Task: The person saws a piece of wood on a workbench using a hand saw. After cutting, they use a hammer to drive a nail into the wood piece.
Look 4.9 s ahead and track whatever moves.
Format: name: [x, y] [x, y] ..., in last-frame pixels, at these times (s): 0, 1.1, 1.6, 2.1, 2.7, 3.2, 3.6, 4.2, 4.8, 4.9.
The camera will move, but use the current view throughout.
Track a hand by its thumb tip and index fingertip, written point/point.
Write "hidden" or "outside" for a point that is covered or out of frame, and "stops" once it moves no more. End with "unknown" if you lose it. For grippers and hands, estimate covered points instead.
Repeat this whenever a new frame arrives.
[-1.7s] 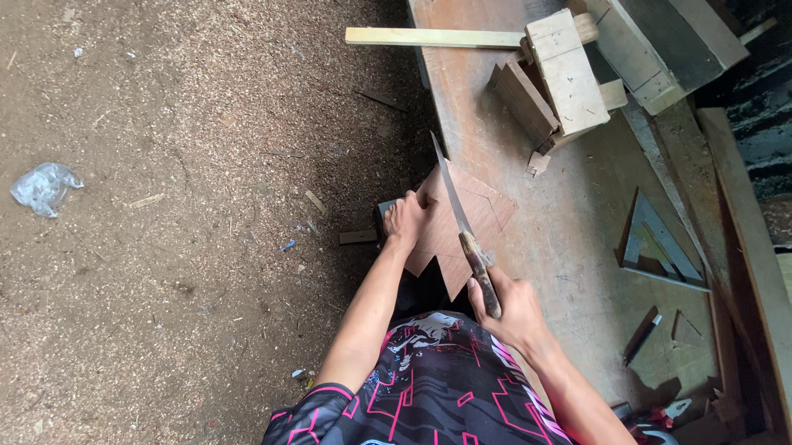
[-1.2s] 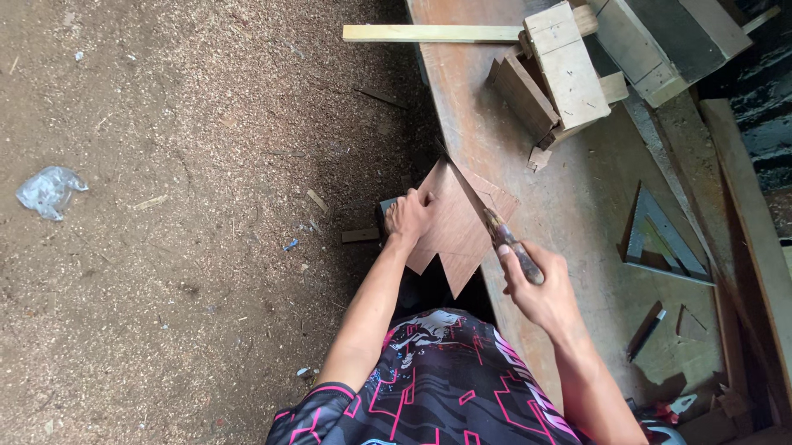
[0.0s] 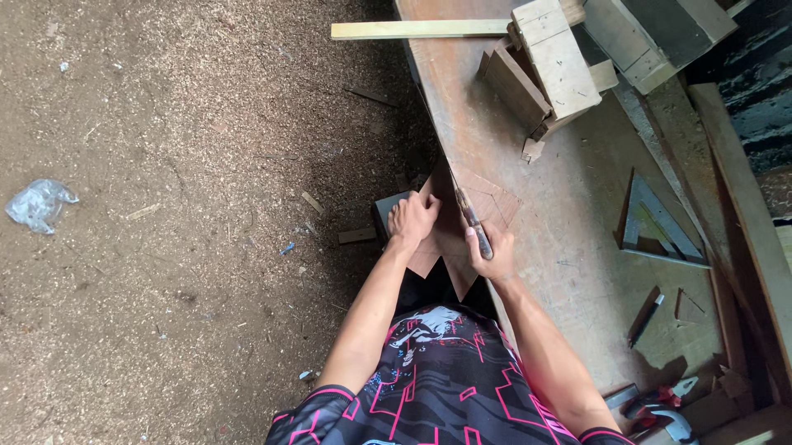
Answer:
hand saw: [458, 188] [532, 199] [607, 261] [628, 305] stops
notched reddish plywood piece: [459, 227] [480, 262] [536, 291] [555, 343] [556, 346] [556, 337] stops
yellow-handled chisel: hidden [604, 426] [604, 426] [604, 426] outside [632, 443] [671, 393] [645, 337] [676, 301] [677, 307]
claw hammer: [666, 430] [666, 430] [666, 430] [666, 430] [666, 430] [666, 430] outside outside outside outside
left hand: [434, 196]/[418, 203] [471, 227]/[453, 233] [531, 258]/[518, 248] [566, 306]/[545, 300] [575, 386]/[588, 376] [606, 443]/outside [640, 382]/[655, 378] [625, 323]/[627, 315] [655, 289]/[652, 278] [656, 297]/[656, 286]
right hand: [469, 229]/[474, 237] [518, 278]/[527, 282] [552, 320]/[577, 331] [573, 368]/[632, 383] [593, 439]/outside [620, 438]/[612, 429] outside [593, 362]/[615, 375] [633, 377]/[638, 388] [637, 377]/[642, 389]

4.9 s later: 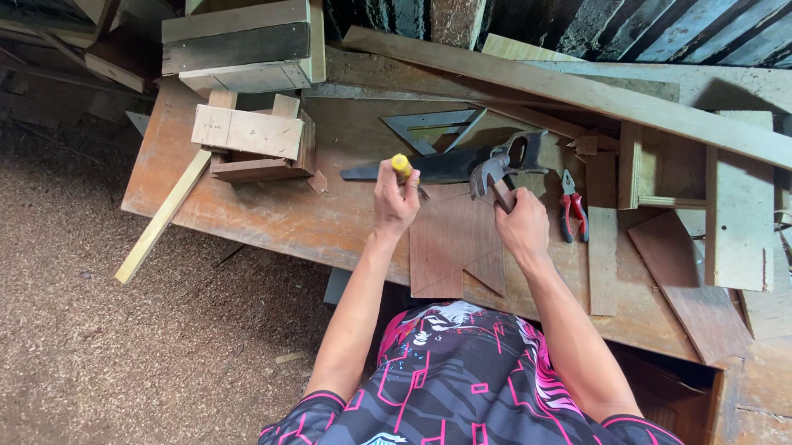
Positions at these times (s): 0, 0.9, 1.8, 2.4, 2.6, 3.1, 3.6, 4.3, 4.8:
claw hammer: [509, 201] [492, 179] [495, 159] [492, 179] [511, 191] [513, 194] [522, 200] [508, 192] [505, 205]
left hand: [416, 170]/[406, 167] [435, 164]/[432, 162] [436, 156]/[427, 173] [437, 156]/[434, 168] [440, 159]/[436, 168] [421, 149]/[424, 164] [424, 153]/[420, 174] [437, 159]/[434, 171] [439, 166]/[440, 163]
right hand: [500, 201]/[513, 201] [450, 172]/[465, 159] [458, 151]/[469, 141] [450, 165]/[467, 162] [455, 172]/[470, 166] [461, 172]/[473, 166] [467, 179]/[479, 167] [454, 175]/[463, 167] [452, 182]/[464, 172]

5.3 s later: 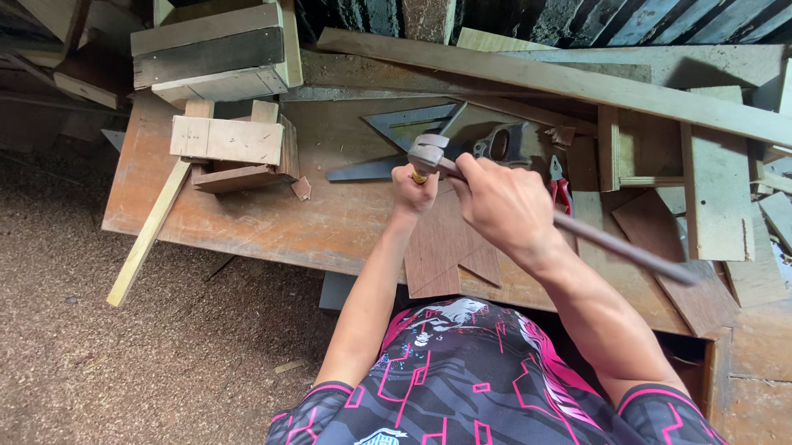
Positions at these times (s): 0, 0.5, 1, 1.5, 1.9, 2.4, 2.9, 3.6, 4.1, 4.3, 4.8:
yellow-handled chisel: [418, 178] [418, 176] [401, 167] [411, 172] [411, 171] [412, 172] [415, 178] [423, 173] [422, 177] [421, 175] [380, 167]
claw hammer: [507, 195] [512, 197] [514, 195] [513, 198] [513, 197] [507, 198] [504, 199] [508, 175] [503, 189] [509, 210] [531, 210]
left hand: [436, 166]/[430, 174] [433, 163]/[430, 172] [415, 153]/[411, 174] [426, 160]/[425, 167] [427, 161]/[424, 172] [431, 160]/[430, 160] [434, 163]/[433, 169] [438, 157]/[428, 174] [436, 165]/[434, 174] [439, 164]/[428, 180] [386, 146]/[386, 166]
right hand: [452, 181]/[465, 174] [456, 182]/[469, 173] [462, 178]/[474, 171] [458, 184]/[471, 173] [460, 183]/[471, 170] [453, 185]/[467, 178] [454, 184]/[465, 175] [461, 166]/[467, 149] [466, 180]/[471, 169] [470, 193]/[479, 185] [500, 197]/[506, 189]

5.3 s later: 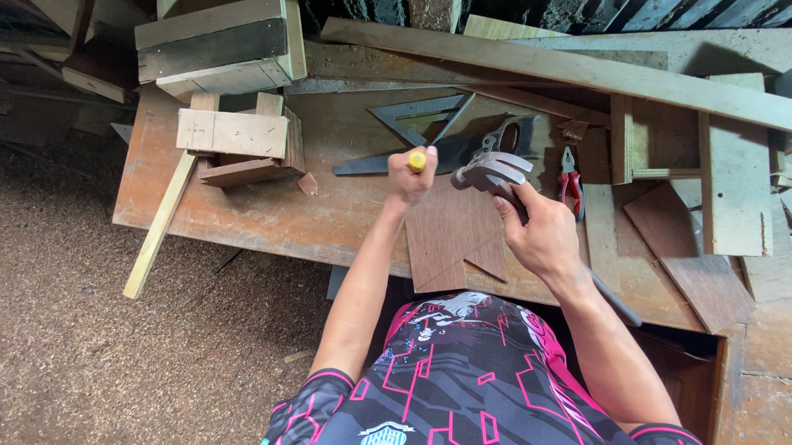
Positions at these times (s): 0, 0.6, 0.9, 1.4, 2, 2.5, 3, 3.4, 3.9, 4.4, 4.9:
yellow-handled chisel: [415, 166] [447, 197] [454, 200] [448, 200] [447, 201] [420, 183] [419, 180] [431, 181] [444, 194] stops
claw hammer: [530, 213] [532, 230] [548, 242] [573, 255] [548, 254] [540, 236] [536, 232] [527, 231] [532, 235] [556, 239] [555, 254]
left hand: [434, 150]/[425, 174] [476, 196]/[475, 190] [484, 198]/[476, 201] [478, 197]/[470, 202] [475, 193]/[466, 201] [439, 168]/[428, 191] [437, 165]/[423, 185] [451, 167]/[435, 185] [468, 192]/[460, 193] [473, 195]/[468, 195] [473, 201]/[470, 198]
right hand: [499, 202]/[504, 190] [501, 214]/[506, 200] [525, 229]/[527, 219] [553, 232]/[549, 218] [518, 238]/[519, 227] [518, 225]/[525, 218] [513, 221]/[517, 219] [503, 218]/[507, 207] [504, 220]/[508, 205] [532, 225]/[535, 215] [530, 234]/[534, 220]

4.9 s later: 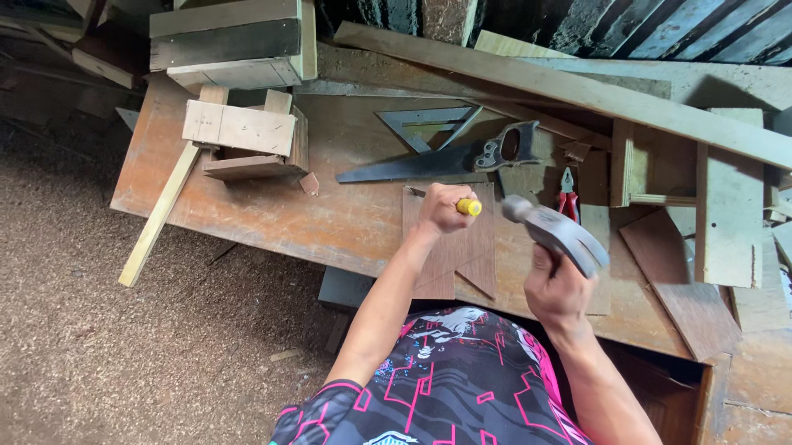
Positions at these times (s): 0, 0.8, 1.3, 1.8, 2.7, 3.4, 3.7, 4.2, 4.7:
yellow-handled chisel: [449, 201] [396, 183] [408, 181] [428, 187] [433, 194] [432, 192] [445, 206] [457, 233] [458, 227]
claw hammer: [558, 262] [542, 240] [537, 234] [526, 229] [523, 237] [503, 233] [522, 225] [546, 226] [540, 231]
left hand: [475, 207]/[471, 204] [414, 165]/[407, 183] [426, 168]/[415, 184] [447, 177]/[436, 193] [455, 188]/[447, 191] [454, 192]/[445, 194] [471, 218]/[471, 213] [475, 257]/[473, 245] [482, 246]/[481, 238]
right hand: [534, 241]/[539, 228] [523, 232]/[530, 226] [517, 224]/[527, 218] [500, 217]/[506, 203] [497, 221]/[500, 205] [478, 220]/[487, 210] [500, 216]/[510, 218] [526, 219]/[536, 214] [520, 224]/[531, 218]

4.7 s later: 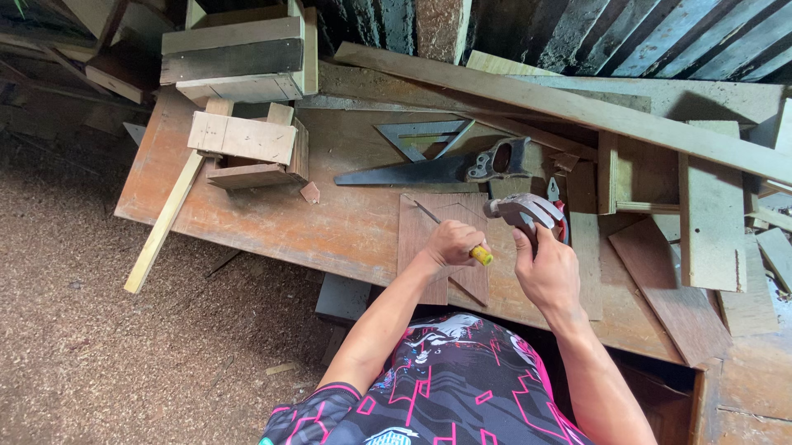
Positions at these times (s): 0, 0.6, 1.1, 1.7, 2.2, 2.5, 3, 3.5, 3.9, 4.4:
yellow-handled chisel: [457, 236] [451, 219] [442, 210] [437, 206] [437, 197] [405, 173] [407, 175] [414, 180] stops
claw hammer: [537, 240] [539, 263] [540, 272] [512, 250] [503, 254] [525, 239] [520, 239] [514, 217] [492, 201] [492, 194]
left hand: [480, 256]/[480, 248] [476, 232]/[474, 224] [466, 214]/[462, 212] [461, 211]/[454, 211] [461, 204]/[453, 202] [420, 164]/[408, 178] [422, 164]/[412, 177] [431, 170]/[417, 182] stops
right hand: [517, 233]/[528, 227] [514, 249]/[519, 238] [517, 250]/[518, 233] [493, 246]/[499, 239] [475, 240]/[481, 227] [505, 230]/[510, 223] [501, 229]/[506, 224] [492, 205]/[496, 193] [457, 186]/[465, 169] [460, 176]/[468, 171]

